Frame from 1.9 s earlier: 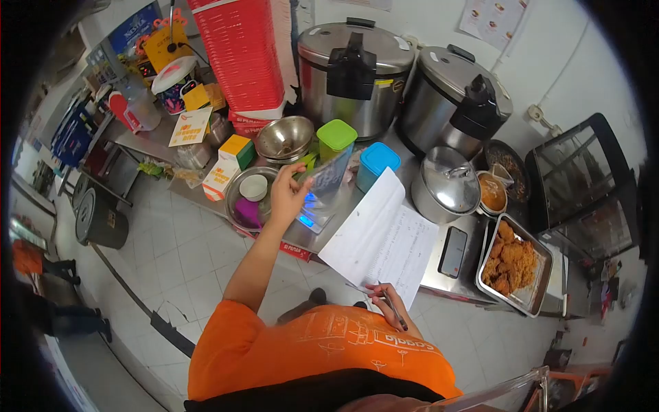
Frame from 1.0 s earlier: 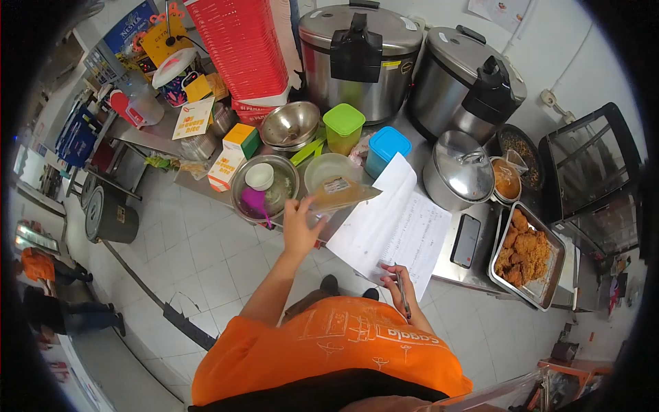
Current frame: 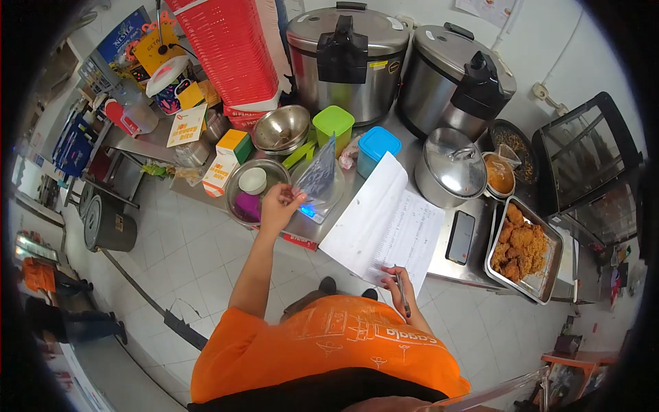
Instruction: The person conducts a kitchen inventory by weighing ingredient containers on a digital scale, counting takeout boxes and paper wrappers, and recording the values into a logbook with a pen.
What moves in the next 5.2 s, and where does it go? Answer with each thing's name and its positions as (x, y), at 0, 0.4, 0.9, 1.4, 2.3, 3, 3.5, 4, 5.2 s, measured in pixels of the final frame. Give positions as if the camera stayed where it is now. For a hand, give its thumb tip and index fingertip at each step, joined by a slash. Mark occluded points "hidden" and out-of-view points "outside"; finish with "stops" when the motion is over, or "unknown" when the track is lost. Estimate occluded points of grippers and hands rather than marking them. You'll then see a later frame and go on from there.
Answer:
white paper logbook: (385, 228) (384, 227) (385, 228) (385, 228) (393, 231) (386, 227) (375, 234) (372, 237) (364, 239)
ballpoint pen: (403, 295) (402, 293) (404, 291) (441, 330) (451, 306) (452, 298) (403, 250) (406, 239) (446, 251)
left hand: (303, 197)/(291, 189) (309, 204)/(295, 193) (302, 232)/(289, 233) (315, 278)/(318, 270) (383, 263)/(383, 249) (340, 253)/(334, 241) (338, 267)/(329, 253) (329, 267)/(319, 251) (329, 262)/(314, 243)
right hand: (387, 279)/(389, 272) (387, 278)/(388, 272) (391, 277)/(391, 272) (438, 313)/(437, 312) (427, 291)/(443, 289) (447, 276)/(435, 279) (394, 237)/(400, 235) (398, 224)/(403, 225) (436, 229)/(437, 236)

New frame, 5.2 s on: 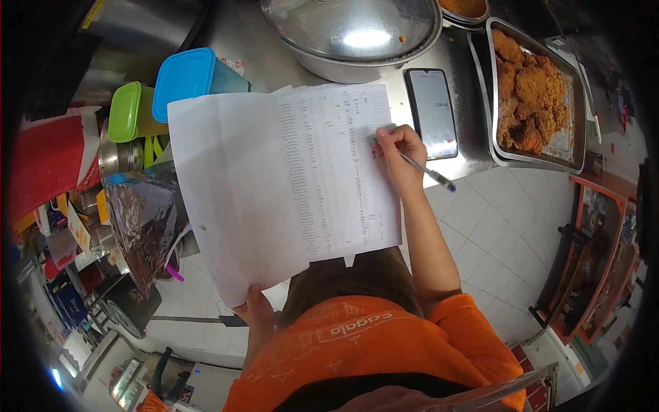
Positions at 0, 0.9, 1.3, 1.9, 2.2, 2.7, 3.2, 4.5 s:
silver foil pouch: (144, 221) (144, 221) (144, 221) (144, 221) (147, 220) (81, 139) (219, 11) (219, 11)
white paper logbook: (290, 185) (290, 185) (290, 184) (328, 184) (326, 170) (295, 160) (295, 176) (298, 279)
ballpoint pen: (415, 165) (415, 156) (413, 159) (425, 192) (427, 221) (421, 209) (432, 230) hidden
black smartphone: (431, 113) (431, 113) (431, 113) (431, 113) (431, 113) (431, 113) (431, 113) (437, 150)
left hand: (253, 286)/(226, 268) (252, 285)/(225, 269) (254, 285)/(227, 268) (331, 301)/(328, 281) (170, 273)/(127, 296) unknown
right hand: (379, 133)/(387, 144) (386, 127)/(393, 146) (387, 127)/(394, 146) (413, 166)/(394, 173) (417, 193)/(394, 183) (401, 186)/(388, 181) (425, 209)/(413, 195) (433, 166)/(455, 145)

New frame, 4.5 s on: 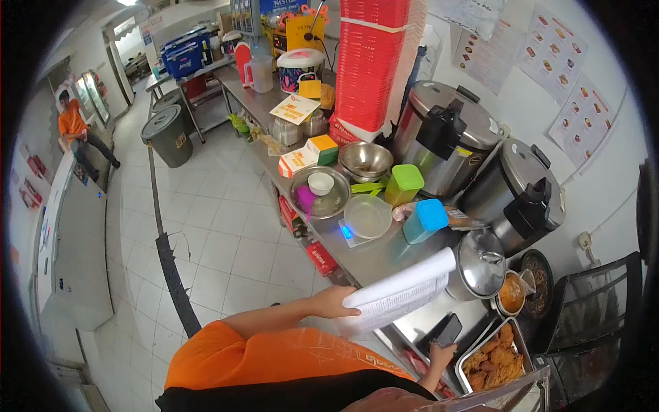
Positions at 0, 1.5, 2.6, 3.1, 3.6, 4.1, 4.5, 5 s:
ballpoint pen: hidden (424, 313) (282, 150) (265, 108) stops
black smartphone: (446, 333) (439, 308) (437, 318) stops
stack of orange, white and green cartons: (308, 157) (308, 157) (297, 157) (277, 154) (281, 150) (280, 150) (281, 151) (277, 146)
left hand: (359, 314)/(359, 298) (318, 228)/(320, 233) (269, 141)/(278, 130) (269, 119)/(280, 123) (275, 113)/(281, 121) (273, 109)/(283, 116) (274, 113)/(284, 120) (270, 105)/(280, 112)
right hand: (434, 341)/(448, 344) (427, 312)/(440, 312) (276, 151)/(280, 143) (253, 106)/(268, 105) (261, 107)/(274, 105) stops

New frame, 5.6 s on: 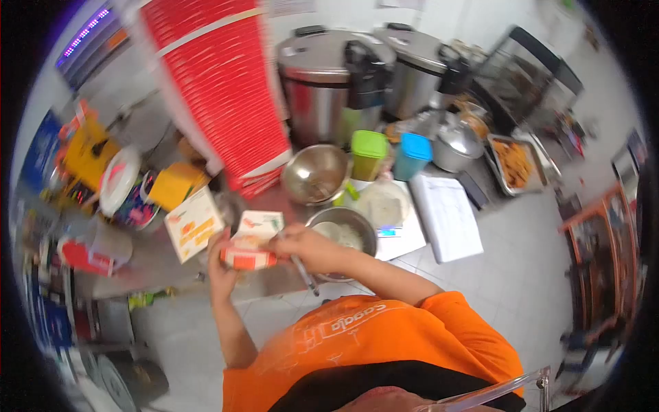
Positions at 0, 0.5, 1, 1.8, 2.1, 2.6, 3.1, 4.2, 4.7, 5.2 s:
ballpoint pen: (303, 272) (448, 257) (482, 238) (491, 228) (477, 233) (494, 237) (492, 225) (486, 236) (470, 240) (485, 236)
stack of orange, white and green cartons: (253, 242) (277, 238) stops
left hand: (245, 256)/(231, 242) (265, 268)/(268, 246) (445, 251)/(447, 239) (452, 262)/(450, 251) (456, 260)/(454, 250) (461, 253)/(460, 246) (455, 255)/(454, 249) (462, 202)/(454, 197) (448, 230)/(432, 221) (424, 232)/(410, 217)
right hand: (283, 263)/(281, 254) (437, 247)/(448, 250) (478, 234)/(483, 232) (490, 224)/(492, 220) (477, 223)/(483, 214) (491, 234)/(499, 233) (489, 213)/(492, 207) (477, 228)/(479, 222) (460, 238)/(466, 233) (477, 228)/(485, 232)

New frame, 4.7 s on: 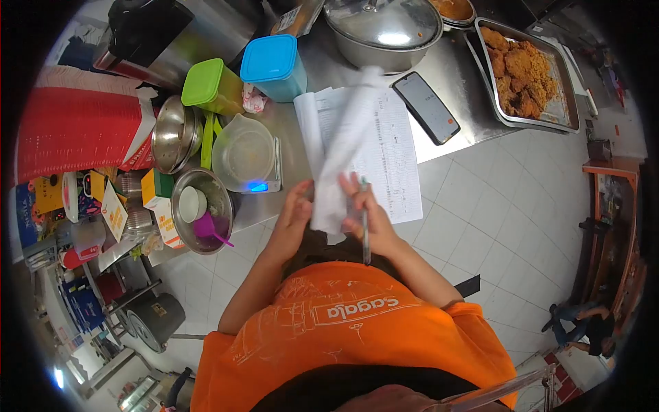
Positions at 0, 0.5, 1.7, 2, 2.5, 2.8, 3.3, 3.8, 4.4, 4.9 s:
white paper logbook: (358, 157) (343, 164) (370, 148) (366, 175) (356, 176) stops
ballpoint pen: (364, 221) (431, 195) (486, 251) (461, 229) (415, 194) (392, 205) (373, 213) (384, 207) (417, 194) (418, 192)
left hand: (313, 205)/(301, 180) (276, 203)/(255, 180) (323, 228)/(295, 172) (319, 224)/(318, 184) (335, 222)/(321, 212) (336, 226)/(331, 215) (280, 271)/(276, 259) (332, 221)/(335, 206) (344, 212)/(345, 196) (343, 213)/(344, 198)
right hand: (342, 217)/(358, 207) (418, 179)/(434, 188) (440, 267)/(428, 194) (423, 220)/(425, 188) (403, 187)/(416, 178) (391, 194)/(374, 178) (344, 202)/(348, 200) (357, 187)/(364, 189) (394, 173)/(401, 176) (393, 171)/(401, 173)

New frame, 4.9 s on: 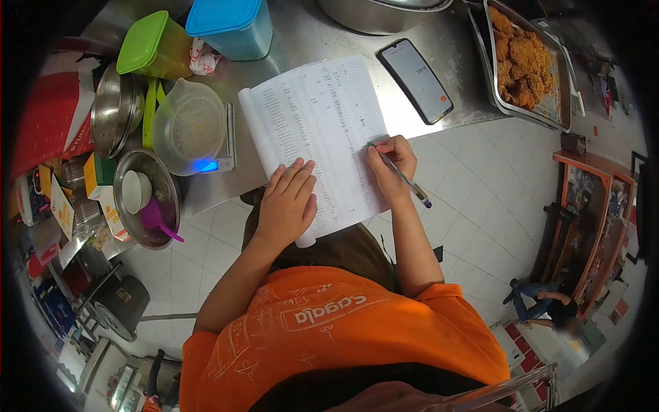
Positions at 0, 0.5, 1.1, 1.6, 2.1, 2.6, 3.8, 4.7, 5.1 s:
white paper logbook: (321, 146) (321, 146) (312, 149) (291, 148) stops
ballpoint pen: (401, 176) (429, 179) (414, 175) (268, 223) (123, 274) (76, 256) (61, 305) (91, 252) (96, 241)
flat cream box printed 'joy in every bite': (62, 206) (62, 206) (62, 206) (62, 206) (62, 206) (67, 244) hidden hidden hidden
stack of flat yellow boxes: (46, 179) (46, 179) (46, 179) (46, 179) (46, 179) (46, 179) (64, 201) (113, 223) (119, 221)
left hand: (310, 198)/(312, 180) (297, 196)/(294, 174) (209, 177)/(202, 162) (89, 239)/(80, 240) (69, 221)/(57, 213) (81, 287)/(67, 279) (64, 257)/(63, 240) (119, 273)/(100, 259) (87, 252)/(69, 240)
right hand: (371, 149)/(381, 153) (408, 144)/(411, 146) (406, 152)/(404, 144) (287, 177)/(290, 158) (108, 251)/(108, 249) (66, 246)/(68, 234) (53, 285)/(44, 294) (84, 254)/(86, 241) (86, 236)/(86, 225)

